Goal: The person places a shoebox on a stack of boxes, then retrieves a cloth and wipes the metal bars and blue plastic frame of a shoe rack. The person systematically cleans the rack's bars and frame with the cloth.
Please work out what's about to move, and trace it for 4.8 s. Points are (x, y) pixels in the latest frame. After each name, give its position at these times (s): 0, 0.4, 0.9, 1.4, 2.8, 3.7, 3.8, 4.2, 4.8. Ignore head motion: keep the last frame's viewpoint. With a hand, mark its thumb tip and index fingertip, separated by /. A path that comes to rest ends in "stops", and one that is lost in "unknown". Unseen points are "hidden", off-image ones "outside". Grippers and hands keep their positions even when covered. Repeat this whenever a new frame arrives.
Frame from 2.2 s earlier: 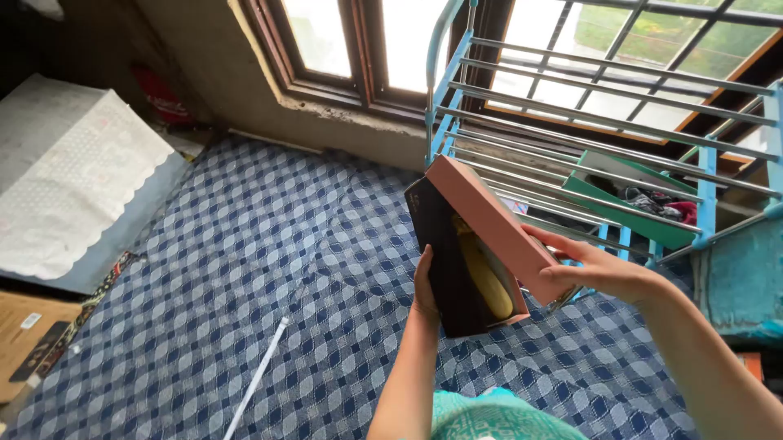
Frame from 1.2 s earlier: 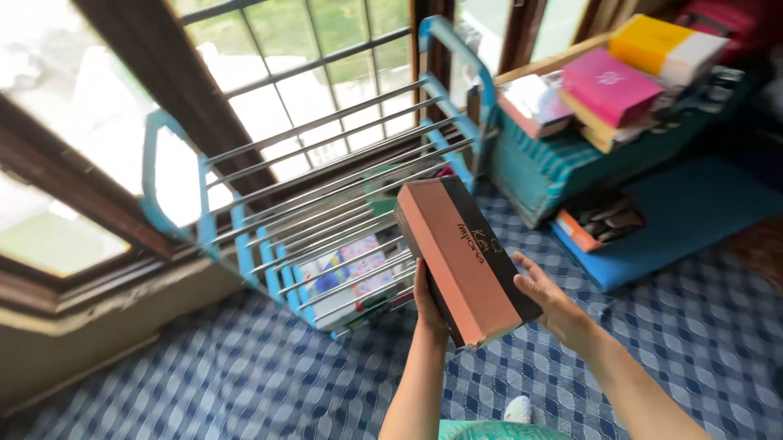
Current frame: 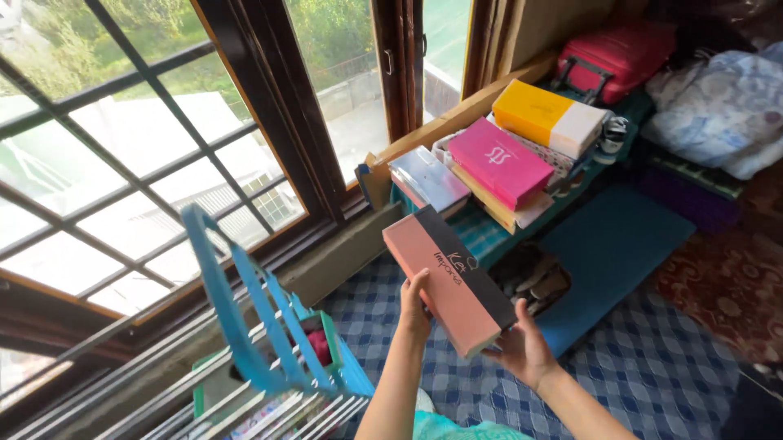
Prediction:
pink and black shoebox: (448, 280) (392, 228) (359, 208) (354, 211) (354, 211) (401, 158) (411, 151) (418, 155) (418, 156)
grey-lidded shoebox: (428, 182) (428, 182) (428, 182) (430, 183) (430, 181) (411, 180) stops
left hand: (425, 270)/(426, 267) (370, 223)/(379, 223) (339, 213)/(344, 218) (333, 215)/(339, 223) (334, 218)/(338, 227) (391, 170)/(375, 188) (398, 173)/(375, 187) (380, 191)/(380, 201) (381, 187)/(384, 193)
right hand: (514, 302)/(487, 308) (467, 221)/(457, 232) (441, 212)/(448, 223) (450, 211)/(446, 222) (452, 206)/(448, 218) (443, 173)/(433, 189) (448, 170)/(437, 184) (452, 176)/(453, 180) (489, 192)/(507, 145)

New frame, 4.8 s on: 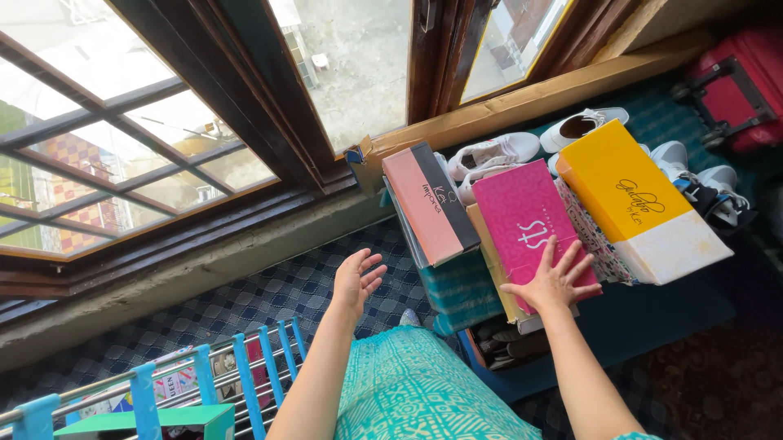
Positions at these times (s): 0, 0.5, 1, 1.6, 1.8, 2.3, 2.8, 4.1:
right hand: (502, 289)/(556, 236) (515, 285)/(523, 236) (536, 278)/(552, 229) (537, 276)/(543, 232) (523, 277)/(526, 238) (592, 245)/(633, 206) (644, 256)/(696, 187) (615, 247)/(670, 195)

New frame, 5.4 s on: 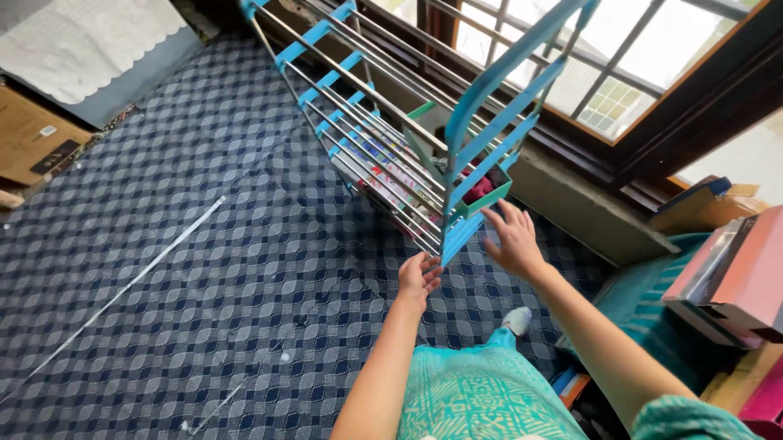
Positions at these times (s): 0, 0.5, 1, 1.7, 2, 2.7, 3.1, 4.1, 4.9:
open green box: (458, 159) (465, 159) (460, 159) (562, 242) (650, 341) (690, 397) (715, 400) outside outside
maroon, white and black cloth: (471, 181) (471, 181) (471, 181) (587, 264) (666, 371) (686, 412) (711, 418) (770, 305) (601, 170)
left hand: (423, 255)/(429, 253) (384, 254)/(391, 251) (419, 248)/(426, 248) (476, 264)/(481, 266) (539, 301)/(542, 305) (540, 308)/(534, 311) (544, 306)/(538, 309) (603, 274)/(581, 262) (549, 183)/(548, 173)
right hand: (485, 244)/(484, 210) (483, 203)/(490, 182) (486, 188)/(514, 194) (580, 293)/(587, 282) (638, 398)/(637, 393) (640, 426)/(636, 424) (660, 431)/outside (704, 332)/(704, 323) (604, 172)/(581, 157)

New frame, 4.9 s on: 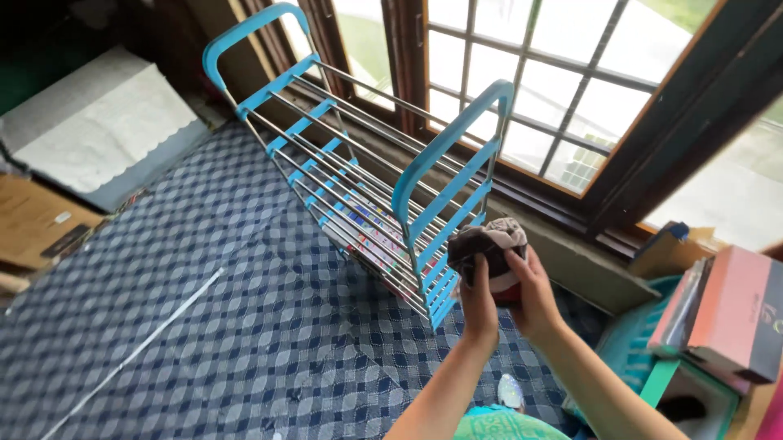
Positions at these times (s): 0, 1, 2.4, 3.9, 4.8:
maroon, white and black cloth: (489, 254) (487, 225) (406, 202) (505, 114) (500, 146)
left hand: (475, 260)/(477, 250) (450, 216)/(481, 209) (407, 228)/(408, 225) (447, 143)/(423, 172) (440, 156)/(428, 163)
right hand: (515, 249)/(499, 235) (498, 246)/(489, 212) (412, 227)/(387, 220) (503, 121)/(500, 84) (497, 162)/(500, 127)

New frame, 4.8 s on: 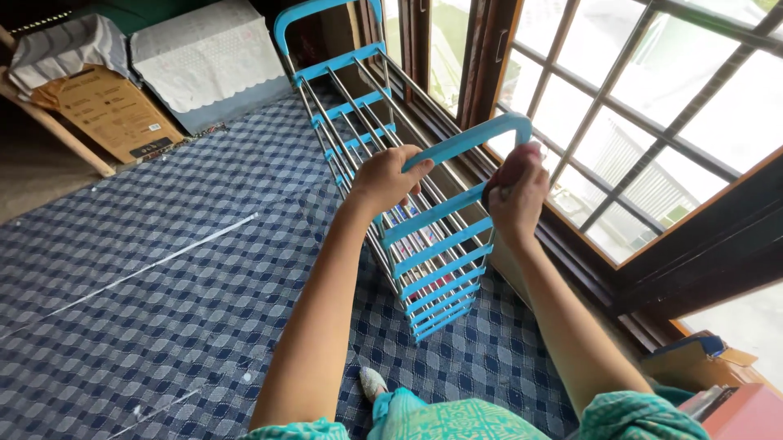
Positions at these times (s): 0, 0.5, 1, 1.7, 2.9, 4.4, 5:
maroon, white and black cloth: (514, 174) (468, 194) (446, 220) (515, 155) (397, 223) (462, 233) (388, 271)
left hand: (432, 162)/(424, 165) (428, 161)/(417, 174) (428, 160)/(420, 166) (431, 168)/(422, 174) (397, 175)/(389, 183) (363, 195)/(368, 226) (373, 200)/(380, 222)
right hand: (506, 188)/(517, 153) (457, 207)/(449, 192) (444, 233)/(435, 202) (516, 153)/(537, 120) (390, 245)/(378, 231) (457, 228)/(477, 215) (376, 272)/(382, 250)

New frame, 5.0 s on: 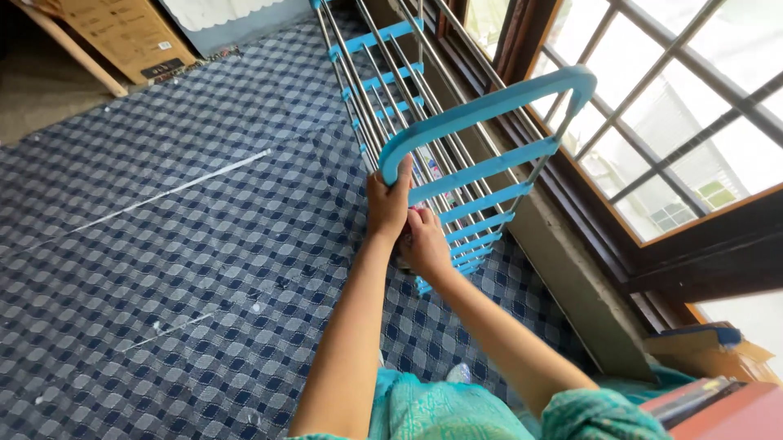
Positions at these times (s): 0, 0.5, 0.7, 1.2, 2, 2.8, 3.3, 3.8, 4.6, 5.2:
maroon, white and black cloth: (414, 235) (475, 202) (419, 249) (505, 157) (547, 145) (577, 82) (415, 141) (544, 84) (532, 129) (564, 143)
left hand: (407, 159)/(411, 184) (409, 162)/(413, 192) (414, 162)/(415, 192) (396, 173)/(408, 199) (402, 173)/(429, 165) (425, 190)/(428, 186) (364, 187)/(387, 158) (375, 184)/(419, 163) (385, 184)/(416, 166) (468, 226)/(457, 192)
right hand: (401, 235)/(408, 213) (463, 214)/(459, 203) (419, 255)/(419, 226) (505, 185)/(509, 152) (539, 173)/(543, 141) (555, 118)/(567, 62) (409, 175)/(383, 154) (515, 123)/(528, 77) (530, 155)/(528, 123) (545, 165)/(555, 139)

